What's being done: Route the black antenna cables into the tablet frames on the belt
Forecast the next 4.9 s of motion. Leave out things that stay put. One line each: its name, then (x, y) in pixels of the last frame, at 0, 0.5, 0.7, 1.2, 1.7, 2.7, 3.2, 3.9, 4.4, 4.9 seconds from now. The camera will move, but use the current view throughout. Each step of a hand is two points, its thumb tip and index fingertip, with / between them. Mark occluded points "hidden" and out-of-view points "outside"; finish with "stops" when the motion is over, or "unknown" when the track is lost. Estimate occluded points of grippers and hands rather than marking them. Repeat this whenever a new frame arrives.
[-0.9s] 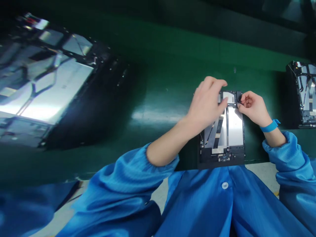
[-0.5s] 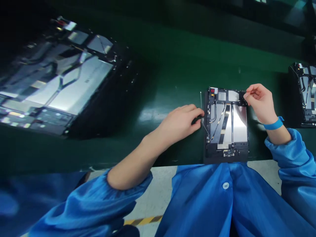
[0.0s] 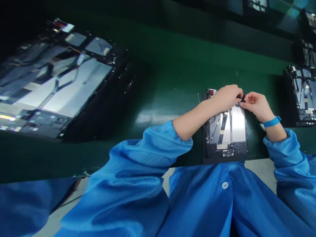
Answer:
thin black antenna cable: (204, 126) (204, 126) (204, 126) (204, 126) (204, 126) (206, 121) (204, 120) (205, 116) (204, 112) (206, 111)
left hand: (237, 98)/(241, 97) (235, 98)/(236, 101) (235, 98)/(236, 101) (230, 95)/(235, 93) (198, 123)/(202, 125) (205, 133)/(204, 118) (206, 125)/(201, 119) (204, 120)/(201, 116) (204, 119)/(200, 115) (204, 116)/(198, 109)
right hand: (237, 105)/(245, 101) (237, 105)/(245, 102) (237, 105)/(245, 103) (239, 105)/(245, 102) (208, 128)/(209, 122) (210, 116)/(210, 121) (210, 116)/(209, 120) (211, 108)/(208, 111) (209, 107)/(206, 109) (211, 103)/(209, 103)

